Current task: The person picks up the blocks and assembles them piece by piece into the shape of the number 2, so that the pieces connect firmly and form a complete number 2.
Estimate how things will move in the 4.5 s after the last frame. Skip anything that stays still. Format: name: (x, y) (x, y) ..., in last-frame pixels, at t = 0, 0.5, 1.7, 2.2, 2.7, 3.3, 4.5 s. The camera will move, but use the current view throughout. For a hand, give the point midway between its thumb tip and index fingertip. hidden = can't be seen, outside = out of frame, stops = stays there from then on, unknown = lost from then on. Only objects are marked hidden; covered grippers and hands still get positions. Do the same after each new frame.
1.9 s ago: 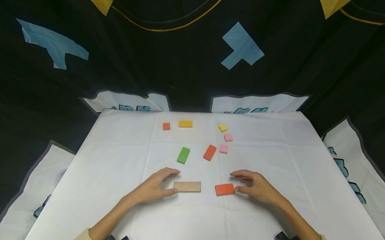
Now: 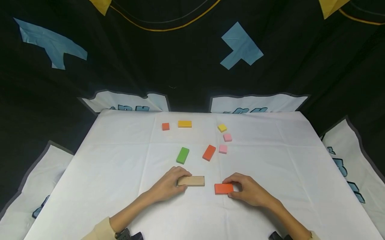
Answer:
red rectangular block: (224, 189) (220, 184) (213, 180) stops
right hand: (220, 189) (217, 184) (205, 180) (201, 181) stops

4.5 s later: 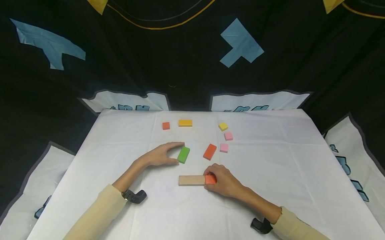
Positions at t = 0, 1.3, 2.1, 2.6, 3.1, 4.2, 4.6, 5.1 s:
green rectangular block: (183, 155) (190, 163) stops
left hand: (177, 153) (184, 162) stops

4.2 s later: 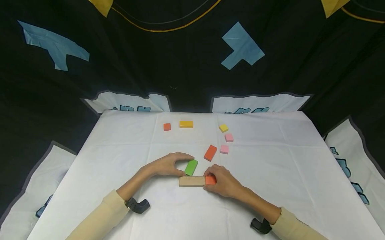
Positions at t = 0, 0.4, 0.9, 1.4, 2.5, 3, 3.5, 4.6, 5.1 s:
red rectangular block: (211, 153) (211, 153) (211, 153) (211, 153) (211, 153) (210, 152) (210, 153) (203, 154) (201, 155)
left hand: (185, 167) (185, 166) (183, 165) (185, 174) (185, 177) stops
right hand: (200, 182) (200, 182) (200, 182) (200, 182) (204, 164) (208, 154) (207, 153) (200, 155) (198, 156)

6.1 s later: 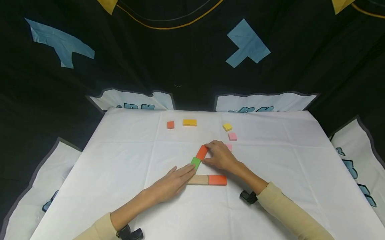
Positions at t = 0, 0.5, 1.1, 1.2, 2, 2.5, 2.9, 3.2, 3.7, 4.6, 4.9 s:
small pink square block: (230, 147) (230, 147) (230, 147) (230, 147) (230, 147) (230, 147) (230, 147) (230, 147) (227, 148) (221, 144) (217, 142)
right hand: (199, 153) (199, 153) (198, 153) (198, 153) (201, 150) (218, 149) (223, 152) (223, 151) (224, 148) (217, 145) (213, 142)

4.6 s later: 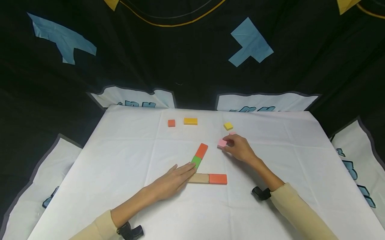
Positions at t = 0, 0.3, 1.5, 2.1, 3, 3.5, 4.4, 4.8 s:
small pink square block: (222, 143) (218, 141) (208, 139) stops
right hand: (218, 144) (214, 141) (204, 140) (203, 139) (202, 139) (204, 137) (228, 133) (228, 134)

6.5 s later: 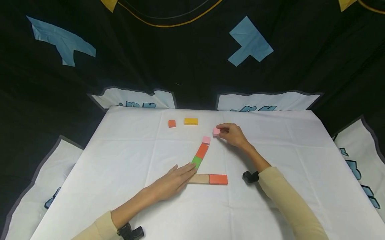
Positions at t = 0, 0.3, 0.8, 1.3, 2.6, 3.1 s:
small pink square block: (217, 132) (213, 133) (209, 133) (208, 133) stops
right hand: (213, 131) (209, 132) (205, 132) (205, 131) (202, 132) (208, 128)

